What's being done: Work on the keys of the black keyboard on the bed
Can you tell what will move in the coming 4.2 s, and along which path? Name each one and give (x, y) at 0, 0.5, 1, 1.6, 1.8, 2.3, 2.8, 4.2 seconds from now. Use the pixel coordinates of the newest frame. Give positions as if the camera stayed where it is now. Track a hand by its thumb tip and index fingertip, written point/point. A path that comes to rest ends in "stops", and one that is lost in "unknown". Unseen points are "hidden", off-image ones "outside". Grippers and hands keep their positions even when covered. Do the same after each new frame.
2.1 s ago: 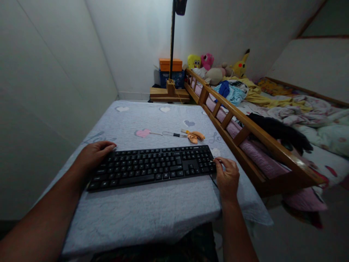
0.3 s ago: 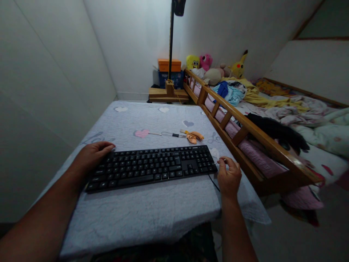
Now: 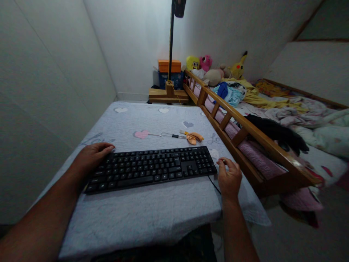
small cotton swab: (219, 162) (215, 153) (215, 154) (214, 152) (213, 152) (213, 153) (213, 152) (210, 155)
right hand: (221, 160)/(218, 160) (215, 150)/(213, 153) (217, 152)/(214, 153) (215, 151)/(213, 152) (215, 151)/(213, 151) (214, 150)/(212, 151) (214, 151)/(212, 151) (213, 154)/(210, 153)

